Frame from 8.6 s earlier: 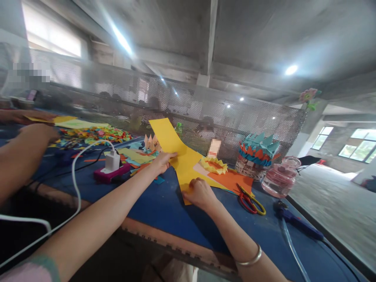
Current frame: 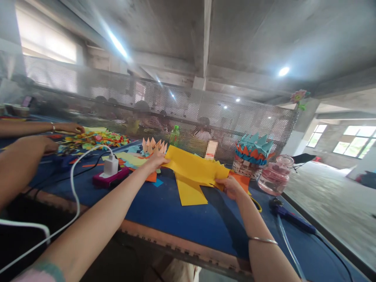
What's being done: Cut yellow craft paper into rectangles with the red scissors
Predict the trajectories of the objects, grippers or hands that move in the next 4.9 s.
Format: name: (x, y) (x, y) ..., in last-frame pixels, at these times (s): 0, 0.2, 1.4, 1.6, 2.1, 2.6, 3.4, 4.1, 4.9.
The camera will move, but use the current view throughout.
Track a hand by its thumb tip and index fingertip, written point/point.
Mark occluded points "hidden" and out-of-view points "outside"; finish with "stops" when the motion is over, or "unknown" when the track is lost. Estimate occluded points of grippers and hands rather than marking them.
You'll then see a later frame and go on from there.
yellow paper sheet: (194, 167) (194, 164) (181, 158) (182, 159) (193, 177) (197, 174) (196, 175) (195, 175) (188, 166)
right hand: (215, 181)/(215, 175) (213, 178)/(214, 171) (203, 173)/(205, 172) (204, 172)/(205, 171) (199, 175)/(197, 175) (203, 173)/(205, 180) (202, 173)/(202, 177) (200, 174)/(200, 175) (231, 182)/(229, 183)

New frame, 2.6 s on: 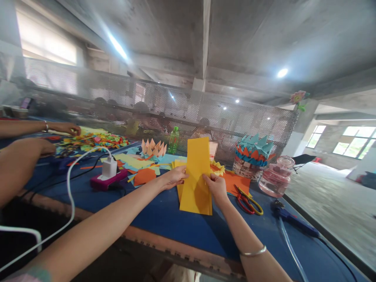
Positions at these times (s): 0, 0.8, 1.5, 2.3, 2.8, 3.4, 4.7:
yellow paper sheet: (197, 175) (196, 176) (195, 177) (188, 168) (181, 160) (177, 157) (173, 152)
red scissors: (244, 201) (244, 201) (244, 201) (244, 201) (242, 199) (225, 181) (208, 184)
left hand: (191, 177)/(195, 171) (189, 169)/(192, 170) (194, 173)/(195, 172) (190, 172)/(191, 167) (184, 165)/(184, 160) (182, 163)/(180, 156) (178, 157)/(176, 151)
right hand: (203, 175)/(205, 182) (202, 175)/(202, 179) (200, 175)/(200, 177) (232, 184)/(229, 185) (244, 202)/(244, 198) (218, 177)/(220, 175) (202, 180)/(199, 183)

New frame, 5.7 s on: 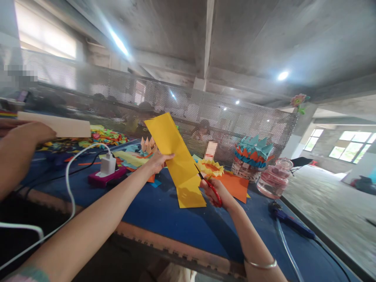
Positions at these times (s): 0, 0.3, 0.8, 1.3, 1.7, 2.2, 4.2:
yellow paper sheet: (172, 150) (175, 152) (176, 152) (177, 153) (180, 154) (180, 154) (187, 162)
left hand: (179, 155)/(176, 148) (179, 159)/(178, 151) (180, 160)/(180, 153) (181, 160)/(180, 152) (184, 161)/(184, 155) (184, 160)/(184, 154) (190, 168)/(192, 164)

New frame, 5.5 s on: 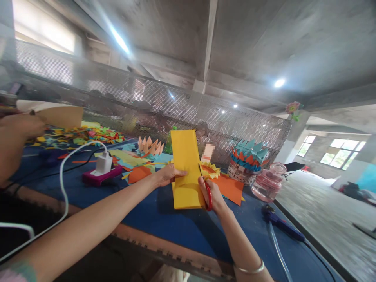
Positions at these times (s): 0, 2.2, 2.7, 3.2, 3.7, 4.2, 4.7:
yellow paper sheet: (187, 168) (189, 172) (189, 174) (189, 176) (182, 180) (184, 183) (185, 185)
left hand: (190, 174)/(192, 168) (191, 178)/(195, 173) (191, 178)/(194, 173) (187, 168)/(190, 166) (183, 162)/(184, 158) (185, 165)/(186, 161) (186, 165)/(187, 161)

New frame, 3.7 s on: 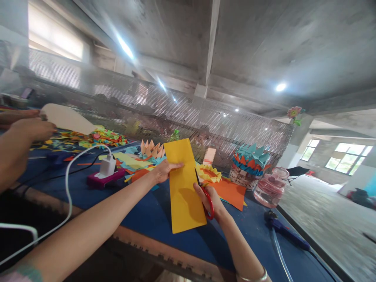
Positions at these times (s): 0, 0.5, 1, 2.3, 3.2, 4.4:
yellow paper sheet: (184, 183) (186, 187) (187, 188) (188, 194) (189, 199) (189, 207)
left hand: (185, 165)/(186, 161) (187, 169)/(188, 164) (188, 169)/(189, 164) (191, 174)/(192, 169) (193, 178)/(196, 171) (195, 184)/(198, 177)
right hand: (194, 186)/(197, 197) (196, 183)/(193, 194) (197, 182)/(195, 192) (198, 182)/(201, 193) (200, 181)/(202, 192) (201, 180)/(203, 191)

